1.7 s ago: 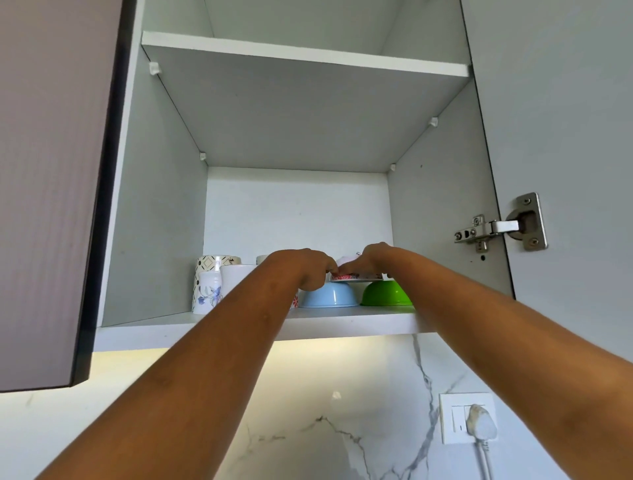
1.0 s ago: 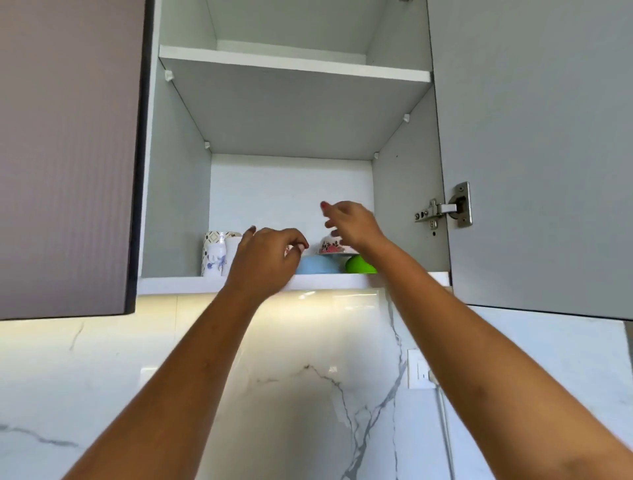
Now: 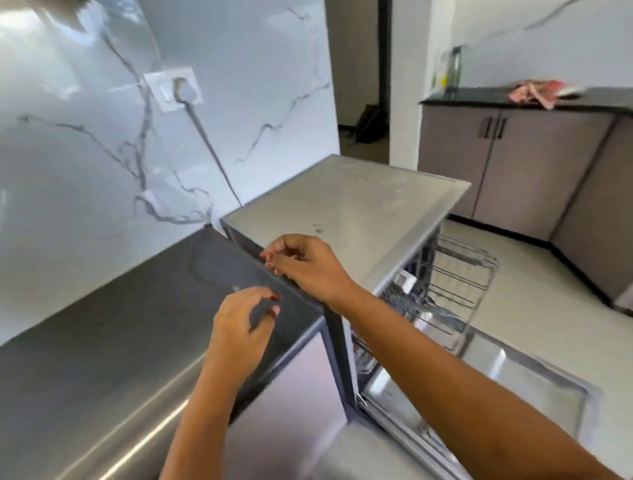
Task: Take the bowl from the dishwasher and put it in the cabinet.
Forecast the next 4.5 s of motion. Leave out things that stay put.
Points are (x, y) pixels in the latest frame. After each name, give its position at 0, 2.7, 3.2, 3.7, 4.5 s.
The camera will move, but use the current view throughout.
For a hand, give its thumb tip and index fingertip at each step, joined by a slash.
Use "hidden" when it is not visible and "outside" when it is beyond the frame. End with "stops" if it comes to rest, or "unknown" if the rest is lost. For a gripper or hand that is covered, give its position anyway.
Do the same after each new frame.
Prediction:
small green bowl: hidden (402, 279) (399, 284) (396, 289) (358, 320)
left hand: (269, 313)/(277, 301) (413, 280)/(399, 275) unknown
right hand: (271, 260)/(263, 260) (414, 293)/(413, 269) unknown

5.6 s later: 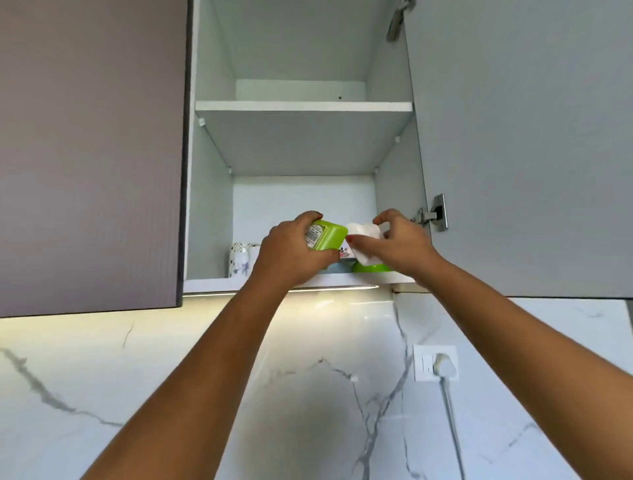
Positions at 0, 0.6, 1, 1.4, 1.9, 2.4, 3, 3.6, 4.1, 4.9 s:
small green bowl: (325, 236) (339, 260) (344, 271) (342, 269) (334, 268) (334, 268) (334, 268) (334, 268) hidden hidden
small white bowl: (365, 241) (366, 260) (366, 269) (372, 267) (382, 266) (382, 266) (382, 266) (382, 266) hidden hidden
cabinet door with paper drawing: (524, 148) (524, 148) (524, 148) (524, 148) (524, 148) (524, 148) (524, 148) outside outside (316, 106)
left hand: (340, 251)/(323, 212) (350, 266)/(326, 260) (352, 258)/(325, 262) (350, 256)/(341, 259) (332, 234)/(333, 233) (297, 259)/(306, 256) (499, 327)/(533, 332) unknown
right hand: (348, 234)/(371, 222) (362, 263)/(377, 258) (359, 253)/(375, 252) (368, 253)/(376, 252) (384, 238)/(380, 237) (421, 249)/(416, 229) outside unknown

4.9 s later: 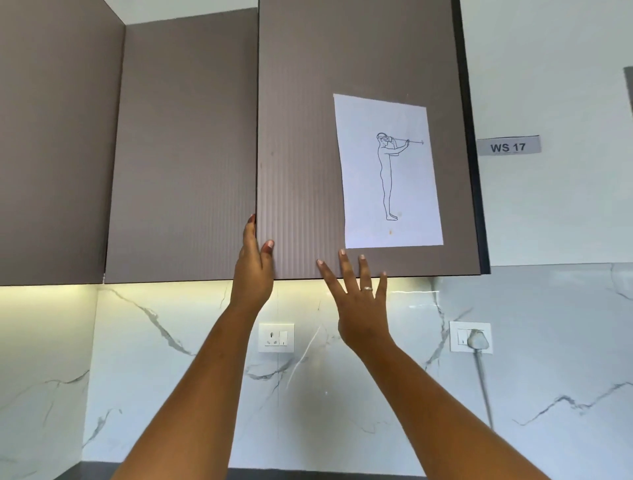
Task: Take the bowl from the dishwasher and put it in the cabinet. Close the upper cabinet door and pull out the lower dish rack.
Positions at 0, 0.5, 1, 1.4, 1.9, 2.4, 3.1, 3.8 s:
cabinet door with paper drawing: (366, 139) (363, 161) (358, 174) (354, 186) (354, 186) hidden hidden hidden
left hand: (270, 237)/(252, 214) (284, 274)/(267, 252) (282, 275)/(265, 252) (291, 297)/(270, 272) (469, 459)/(441, 408) unknown
right hand: (360, 314)/(326, 258) (339, 316)/(319, 269) (342, 314)/(318, 268) (341, 319)/(326, 274) outside/(530, 424) unknown

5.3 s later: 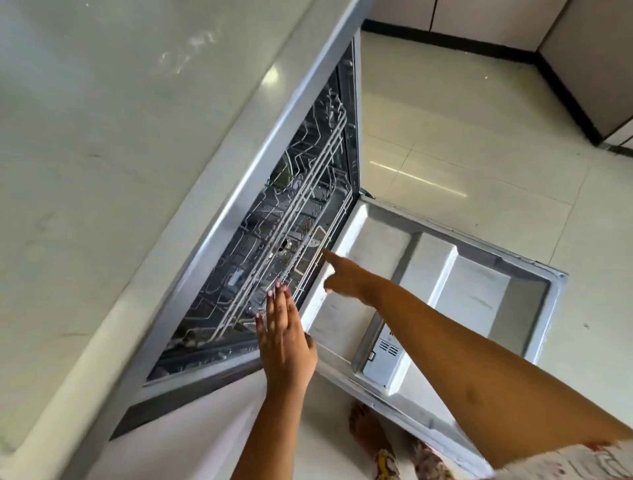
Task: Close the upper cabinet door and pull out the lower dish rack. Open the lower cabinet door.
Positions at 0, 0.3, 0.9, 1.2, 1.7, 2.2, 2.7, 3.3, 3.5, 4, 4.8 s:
lower wire dish rack: (302, 247) (302, 247) (293, 254) (318, 268) (346, 282) (371, 298) (384, 305) (378, 299) (382, 292) stops
left hand: (311, 345)/(284, 291) (306, 291)/(281, 266) (324, 321)/(305, 295) (363, 347)/(345, 316) (405, 384)/(395, 346) (439, 408)/(429, 367) (466, 433)/(460, 389) (459, 407)/(454, 367) (448, 405)/(438, 362) (347, 455)/(303, 433) outside
right hand: (328, 286)/(319, 245) (325, 261)/(305, 230) (325, 271)/(309, 251) (366, 289)/(350, 274) (433, 345)/(416, 321) (465, 351)/(450, 329) (501, 365)/(481, 339) (500, 370)/(484, 340) (486, 372)/(475, 343) (381, 430)/(354, 394) outside

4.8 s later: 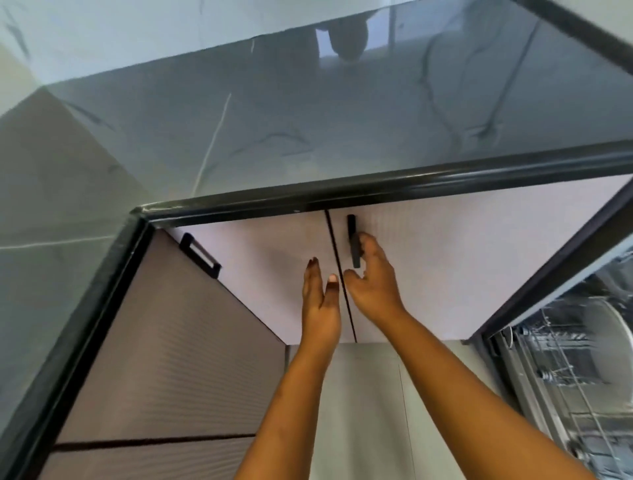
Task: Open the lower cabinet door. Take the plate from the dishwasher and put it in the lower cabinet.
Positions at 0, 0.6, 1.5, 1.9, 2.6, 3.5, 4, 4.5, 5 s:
pink cabinet door with black handle: (460, 257) (504, 307) outside outside outside stops
left hand: (333, 276)/(315, 253) (388, 344)/(409, 337) outside outside outside outside outside outside outside
right hand: (344, 266)/(352, 229) (465, 374)/(429, 369) outside outside outside outside outside outside outside

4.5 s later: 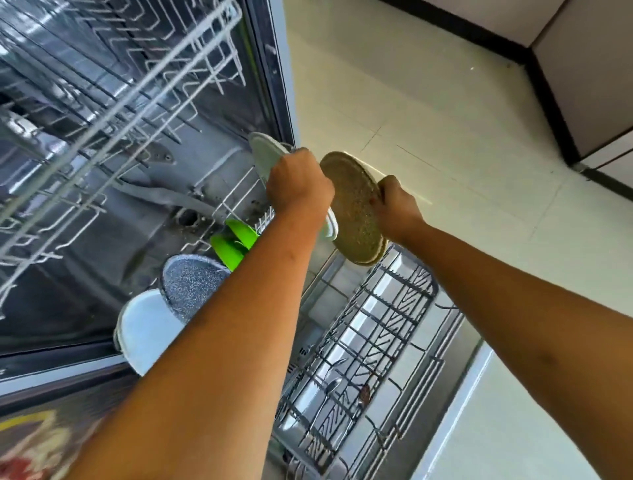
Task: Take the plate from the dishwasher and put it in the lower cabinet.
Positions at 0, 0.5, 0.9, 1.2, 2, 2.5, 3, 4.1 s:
off-white plate: (287, 183) (285, 329) outside outside outside outside outside outside
brown speckled plate: (353, 208) (404, 278) outside outside outside outside outside outside
left hand: (313, 174)/(303, 162) (221, 388)/(193, 362) outside outside outside outside outside outside
right hand: (375, 193)/(376, 190) (450, 225)/(445, 230) (478, 454)/(450, 428) outside outside outside outside outside

